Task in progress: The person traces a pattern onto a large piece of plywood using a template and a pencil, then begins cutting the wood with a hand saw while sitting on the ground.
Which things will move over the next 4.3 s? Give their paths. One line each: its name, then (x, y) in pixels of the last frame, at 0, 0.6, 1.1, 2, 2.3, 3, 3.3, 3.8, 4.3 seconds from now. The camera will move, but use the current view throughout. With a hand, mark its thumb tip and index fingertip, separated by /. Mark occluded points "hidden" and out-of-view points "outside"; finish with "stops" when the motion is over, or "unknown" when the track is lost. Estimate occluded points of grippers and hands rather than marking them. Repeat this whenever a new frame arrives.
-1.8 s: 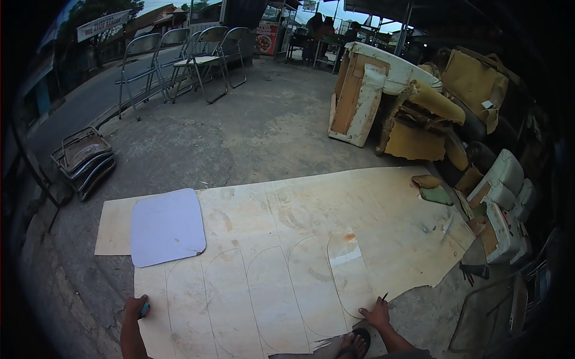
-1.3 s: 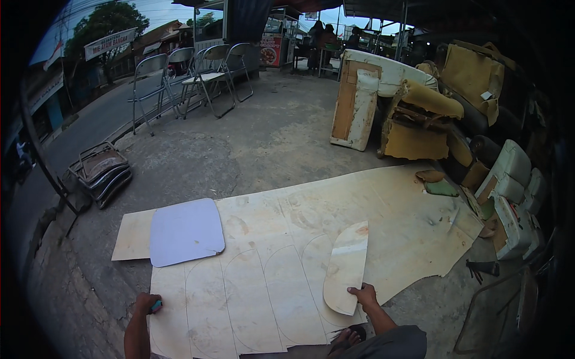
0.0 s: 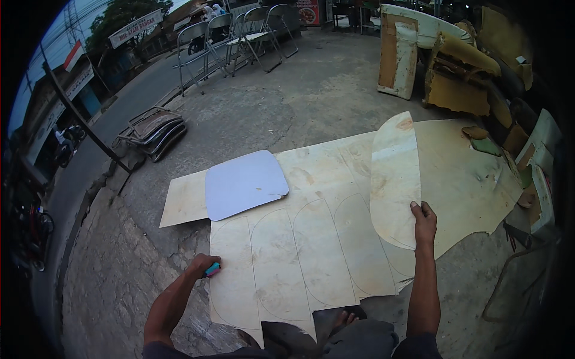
curved plywood template: (396, 181) (410, 214) (379, 217) (276, 198) (215, 208) (214, 220) (202, 216) stops
pale lavender seat template: (245, 185) (245, 185) (256, 195) (293, 164) stops
pink and teal tape measure: (212, 268) (226, 248) (235, 233) (217, 258) (191, 247) (173, 246) (169, 247) (172, 248) (177, 249)
dark pencil: hidden hidden hidden hidden (208, 239) (254, 194) (245, 199) (255, 201) (257, 207)
left hand: (218, 259)/(214, 267) (227, 236)/(225, 246) (237, 223)/(232, 226) (223, 240)/(247, 243) (193, 235)/(198, 239) (180, 240)/(178, 243) (177, 241)/(174, 245) stops
right hand: (411, 203)/(407, 206) (423, 226)/(421, 228) (398, 240)/(400, 243) (282, 226)/(292, 230) (201, 240)/(208, 240) (251, 209)/(258, 210) (236, 213)/(245, 208) (243, 215)/(252, 205) (245, 220)/(254, 211)

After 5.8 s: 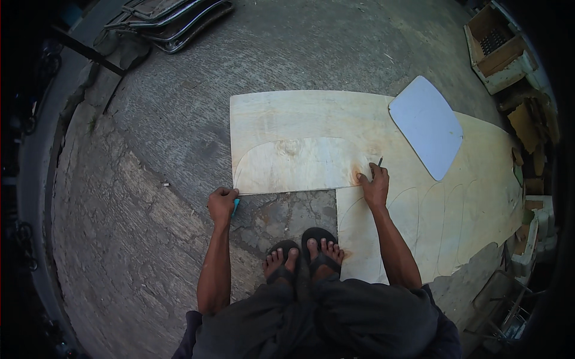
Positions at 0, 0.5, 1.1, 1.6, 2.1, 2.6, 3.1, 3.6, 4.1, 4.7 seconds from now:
curved plywood template: (296, 166) (298, 165) (360, 136) (390, 139) (390, 139) (390, 139) (390, 139) (390, 139) (390, 139) (381, 133)
pink and teal tape measure: (235, 206) (234, 202) (223, 199) (222, 200) (220, 202) (226, 198) (216, 199) (223, 147) (223, 151) (308, 248)
dark pencil: (380, 162) (366, 160) (395, 162) (320, 167) (323, 163) (312, 141) (317, 138) (316, 125) (316, 125) (425, 157)
large plywood sheet: (413, 188) (413, 188) (413, 188) (414, 194) (415, 192) (414, 194) (417, 192) (417, 191) (417, 190) (435, 193)
left hand: (236, 190)/(232, 194) (239, 185)/(233, 193) (225, 175)/(231, 181) (230, 175)/(232, 185) (228, 175)/(231, 185) (233, 173)/(235, 176) (226, 176)/(228, 180) (231, 129)/(232, 133) (229, 132)/(226, 136) (321, 229)/(322, 231)
right hand: (360, 176)/(372, 164) (356, 177)/(359, 160) (374, 173)/(388, 162) (310, 188)/(320, 166) (310, 184)/(320, 160) (305, 161)/(310, 142) (310, 158)/(314, 140) (307, 146)/(314, 126) (305, 147)/(312, 127) (398, 168)/(420, 160)

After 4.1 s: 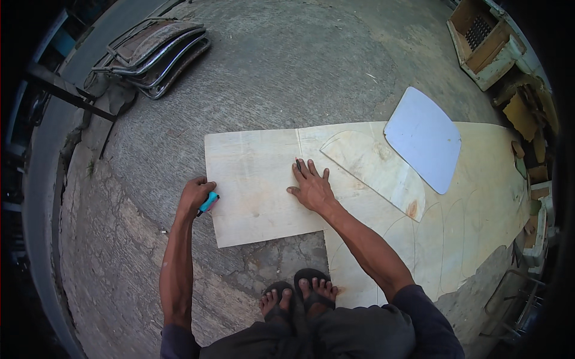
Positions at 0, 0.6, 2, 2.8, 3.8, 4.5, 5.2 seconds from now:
curved plywood template: (376, 170) (369, 163) (468, 205) (433, 246) (497, 213) (501, 242) (521, 220)
pink and teal tape measure: (209, 202) (300, 287) (306, 165) (261, 253) (331, 299) (294, 298) (329, 287)
dark pencil: (298, 165) (417, 179) hidden (467, 261) (508, 234) (526, 229) (548, 203)
large plywood sheet: (409, 220) (430, 215) (400, 158) (400, 148) stops
left hand: (212, 184)/(212, 186) (311, 269)/(314, 269) (312, 148)/(310, 154) (261, 235)/(266, 238) (341, 278)/(336, 280) (291, 274)/(294, 277) (334, 265)/(334, 272)
right hand: (289, 190)/(295, 167) (389, 196)/(413, 183) (482, 235)/(480, 231) (452, 274)/(457, 268) (504, 238)/(504, 236) (520, 233)/(522, 232) (541, 209)/(544, 207)

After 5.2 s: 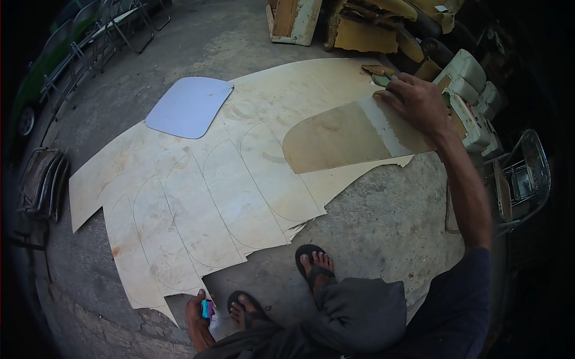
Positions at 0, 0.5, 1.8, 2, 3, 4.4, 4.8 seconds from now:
curved plywood template: (355, 135) (288, 208) (266, 209) stops
pink and teal tape measure: (208, 309) (177, 320) (233, 249) (233, 249) (227, 249) stops
dark pencil: (388, 77) (244, 138) (282, 187) (284, 188) (283, 205) (302, 232) (303, 233)
left hand: (199, 290)/(205, 295) (165, 308)/(155, 308) (265, 257)/(252, 226) (265, 257)/(251, 226) (260, 255)/(245, 225) (262, 251)/(246, 221) (262, 250)/(247, 221)
right hand: (379, 94)/(388, 88) (257, 160)/(263, 148) (280, 218)/(279, 191) (280, 219)/(279, 191) (285, 237)/(281, 209) (307, 252)/(298, 238) (308, 252)/(299, 239)

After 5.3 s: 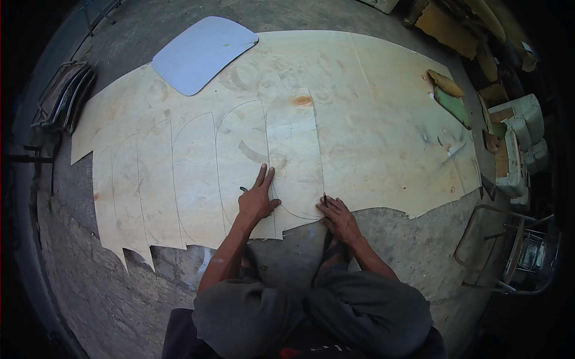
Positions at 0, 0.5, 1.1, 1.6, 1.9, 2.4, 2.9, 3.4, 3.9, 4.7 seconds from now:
curved plywood template: (295, 157) (293, 157) (295, 152) (291, 150) (362, 135) (436, 145) stops
pale lavender seat template: (203, 54) (203, 54) (203, 54) (203, 54) (203, 54) (206, 54) (212, 46) (206, 49) (231, 59) (292, 54)
pink and teal tape measure: (244, 190) (242, 191) (269, 211) (263, 210) (178, 184) (175, 181) (172, 178) stops
dark pencil: (324, 200) (323, 200) (319, 200) (301, 189) (365, 161) (403, 215) (415, 211) (412, 246) (411, 230) (396, 236)
left hand: (277, 205)/(270, 169) (276, 204)/(269, 169) (274, 203)/(267, 168) (265, 198)/(254, 169) (204, 173)/(192, 161) (175, 87)/(176, 93) (188, 70)/(174, 79) (195, 65)/(180, 62) (248, 91)/(230, 77) (261, 81)/(247, 78)

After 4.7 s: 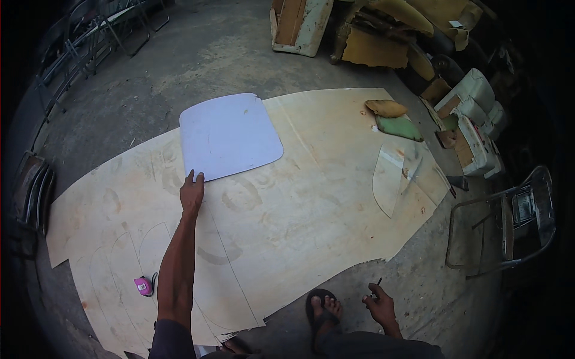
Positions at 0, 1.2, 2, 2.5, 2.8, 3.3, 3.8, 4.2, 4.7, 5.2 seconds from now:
curved plywood template: (394, 178) (390, 175) (237, 248) (245, 254) (258, 248) stops
pale lavender seat template: (229, 136) (276, 98) stops
dark pencil: (377, 285) (399, 211) (299, 264) (295, 278) (302, 280) (301, 281) (295, 284) (297, 282) (308, 280) (309, 279)
left hand: (203, 178)/(190, 175) (266, 283)/(266, 275) (264, 287)/(252, 268) (275, 301)/(265, 277) (281, 295)/(274, 271) (275, 293)/(266, 271) (267, 293)/(259, 272) (266, 292)/(259, 271) (278, 293)/(266, 270) (279, 292)/(267, 269)
right hand: (365, 298)/(371, 286) (375, 206)/(393, 210) (297, 288)/(296, 273) (298, 301)/(295, 290) (304, 298)/(299, 287) (303, 297)/(298, 286) (298, 299)/(292, 289) (298, 298)/(293, 287) (310, 292)/(302, 283) (311, 291)/(304, 282)

